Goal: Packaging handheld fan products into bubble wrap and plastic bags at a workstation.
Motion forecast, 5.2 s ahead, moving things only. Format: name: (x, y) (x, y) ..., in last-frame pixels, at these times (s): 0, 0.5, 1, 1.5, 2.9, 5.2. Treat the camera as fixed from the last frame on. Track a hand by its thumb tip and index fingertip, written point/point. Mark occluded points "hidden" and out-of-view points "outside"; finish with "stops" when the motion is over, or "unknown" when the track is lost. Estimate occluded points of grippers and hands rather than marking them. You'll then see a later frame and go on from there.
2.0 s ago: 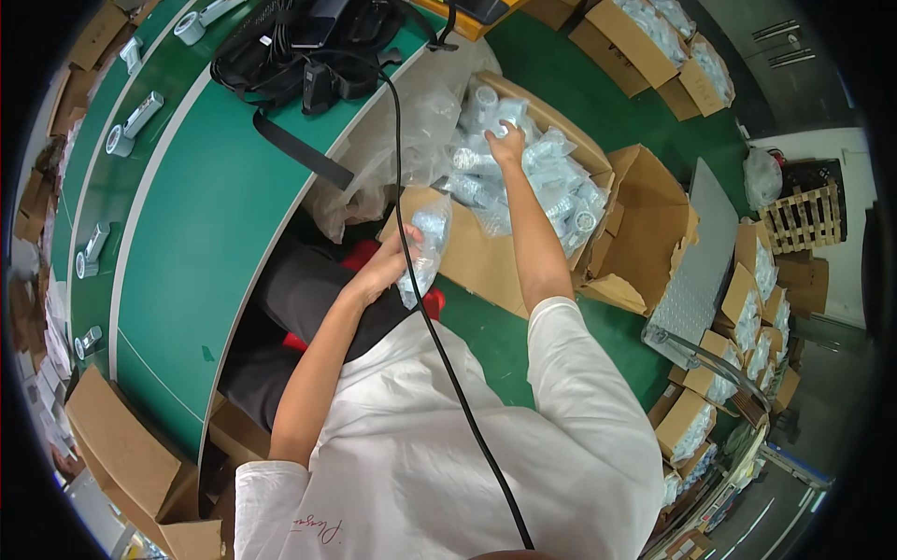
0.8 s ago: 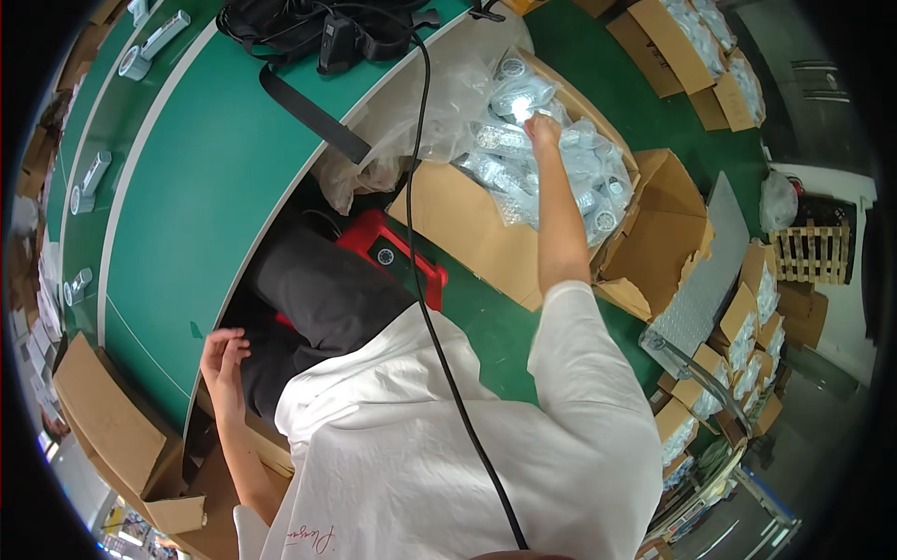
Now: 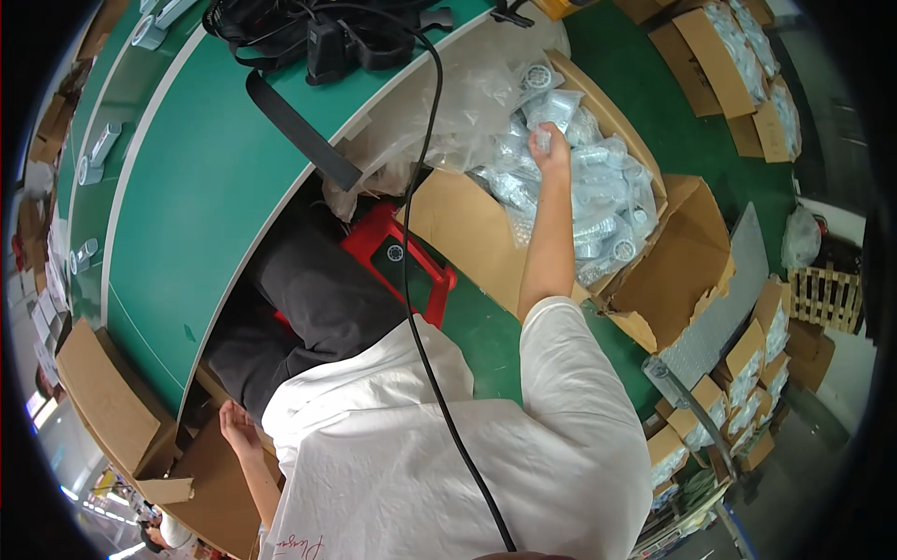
bubble-wrapped fan with light: (551, 119) (563, 195) (525, 231) (499, 231) hidden hidden
large open cardboard box: (115, 406) (115, 406) (115, 406) (115, 406) (123, 414) (132, 458)
bundle of bubble wrap bags: hidden hidden hidden hidden (119, 449) (164, 406)
light blue handheld fan: hidden hidden hidden hidden (57, 164) outside
left hand: (227, 407)/(229, 402) (206, 379)/(206, 371) (210, 370)/(209, 362) (213, 368)/(213, 360) (96, 455)/(95, 450) (169, 399)/(168, 407)
right hand: (545, 120)/(547, 125) (528, 220)/(564, 205) (553, 267)/(531, 226) (513, 255)/(510, 201) (258, 328)/(242, 319) outside

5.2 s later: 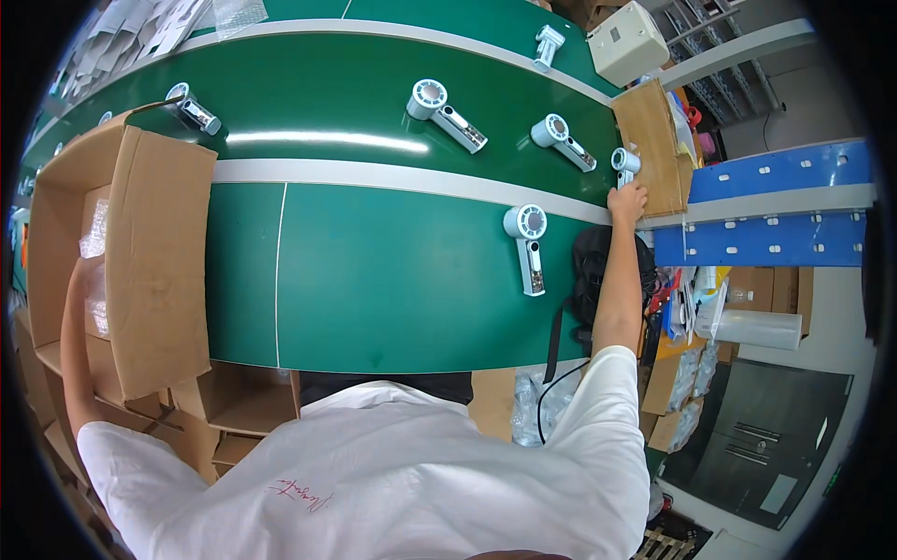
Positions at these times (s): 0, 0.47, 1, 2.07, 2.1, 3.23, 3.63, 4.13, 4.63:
bundle of bubble wrap bags: (95, 263) (96, 272) (41, 256) (113, 248) (123, 234) (264, 220) (264, 220) (264, 220) (261, 243)
clear plastic band: hidden hidden hidden (268, 327) (290, 318) hidden hidden hidden hidden
light blue handheld fan: (625, 171) (606, 170) (481, 231) (500, 232) stops
light blue handheld fan: (562, 140) (562, 140) (562, 140) (562, 140) (562, 140) (562, 140) (562, 140) (583, 132) (587, 137)
left hand: (115, 271)/(98, 269) (97, 249)/(86, 223) unknown
right hand: (615, 189)/(631, 187) (615, 174)/(626, 173) (473, 255)/(479, 231) (358, 360)/(366, 368) (380, 357)/(386, 366) (483, 190)/(470, 174) (636, 199)/(631, 184) (592, 153)/(605, 138) (583, 145)/(595, 144)

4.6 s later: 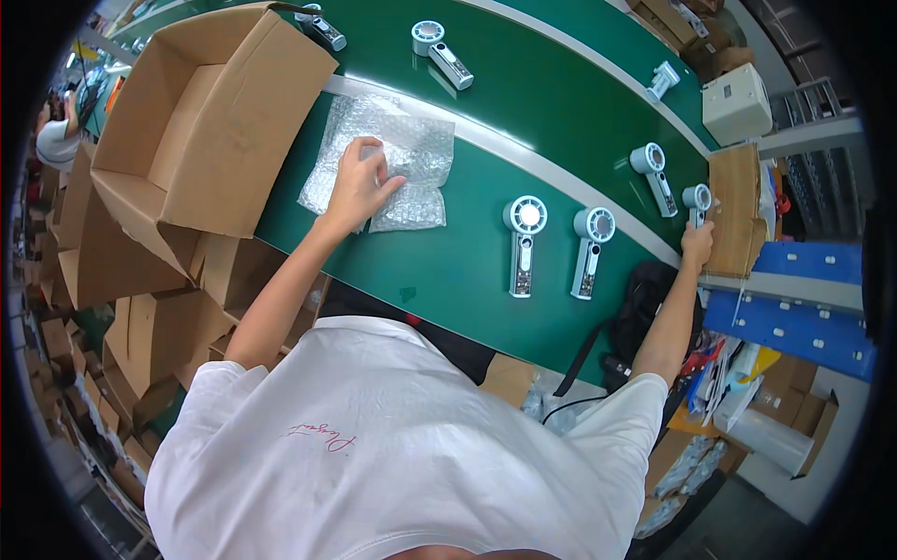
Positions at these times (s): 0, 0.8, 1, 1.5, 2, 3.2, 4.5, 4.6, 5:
bundle of bubble wrap bags: (378, 161) (358, 150) stops
light blue handheld fan: (698, 206) (497, 292) (502, 287) (504, 289) (455, 265) (574, 366) (599, 291) stops
light blue handheld fan: (653, 175) (653, 175) (653, 175) (653, 175) (653, 175) (653, 175) (694, 210) (696, 208) (698, 243)
bubble wrap bag: (409, 182) (417, 220) (414, 216) (423, 217) (424, 212) (570, 375) (597, 302) stops
left hand: (396, 181)/(394, 166) (450, 278)/(444, 259) (456, 282)/(449, 262) (438, 256)/(440, 250) (433, 222)/(433, 232) (555, 386)/(547, 379) (384, 195)/(361, 183) (396, 203)/(374, 192) (374, 198)/(369, 193)
right hand: (692, 211)/(702, 215) (495, 313)/(522, 300) (489, 314)/(514, 298) (488, 318)/(504, 299) (458, 300)/(478, 270) (604, 379)/(545, 351) (688, 234)/(699, 237) (686, 233)/(696, 238) (674, 270)/(700, 265)

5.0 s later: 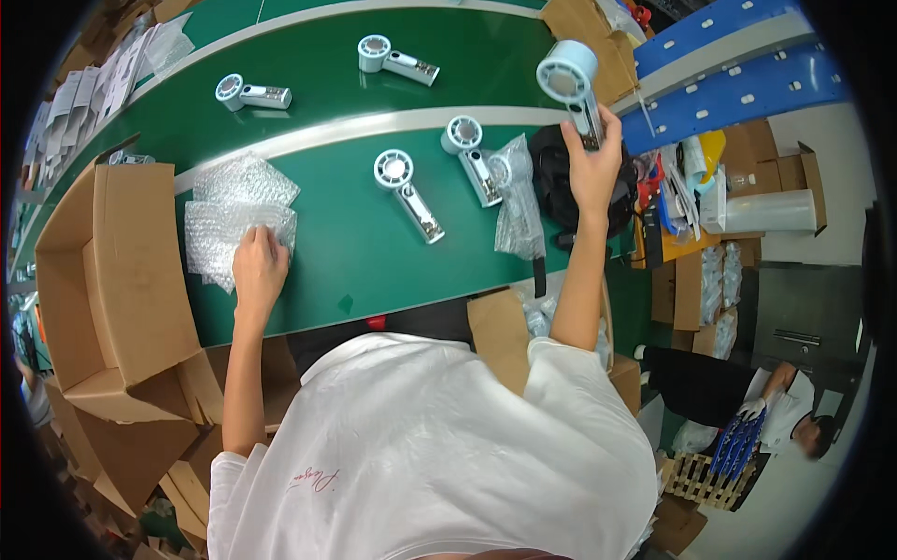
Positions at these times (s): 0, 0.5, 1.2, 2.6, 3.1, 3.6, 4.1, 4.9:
light blue handheld fan: (576, 92) (402, 162) (329, 252) (402, 274) (373, 318) (358, 323) (552, 161) (547, 166)
light blue handheld fan: (394, 60) (394, 60) (394, 60) (394, 60) (394, 60) (394, 60) (394, 60) (517, 55)
bubble wrap bag: (238, 235) (291, 227) (279, 232) (361, 300) (366, 307) (350, 319) (549, 155) (545, 167)
left hand: (278, 246)/(271, 245) (319, 260)/(318, 256) (294, 243)/(291, 231) (369, 286)/(364, 257) (343, 318)/(337, 294) (470, 370)/(479, 355) (314, 193)/(295, 166) (295, 266)/(290, 247)
right hand: (567, 127)/(588, 109) (394, 213)/(410, 164) (363, 272)/(355, 240) (471, 322)/(450, 266) (423, 313)/(424, 296) (414, 324)/(383, 290) (541, 191)/(557, 161) (542, 82)/(543, 64)

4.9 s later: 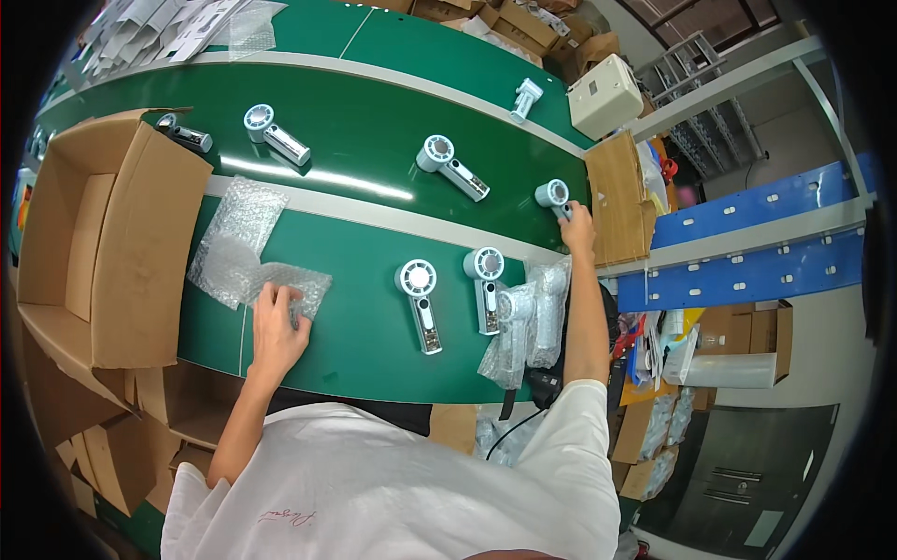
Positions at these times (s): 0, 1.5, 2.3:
light blue handheld fan: (558, 202) (307, 347) (349, 331)
bubble wrap bag: (278, 286) (246, 301) (361, 358)
left hand: (294, 317)/(297, 299) (295, 313)/(292, 322) (332, 337)/(325, 357)
right hand: (563, 221)/(570, 205) (355, 354)/(351, 318) (438, 375)/(397, 379)

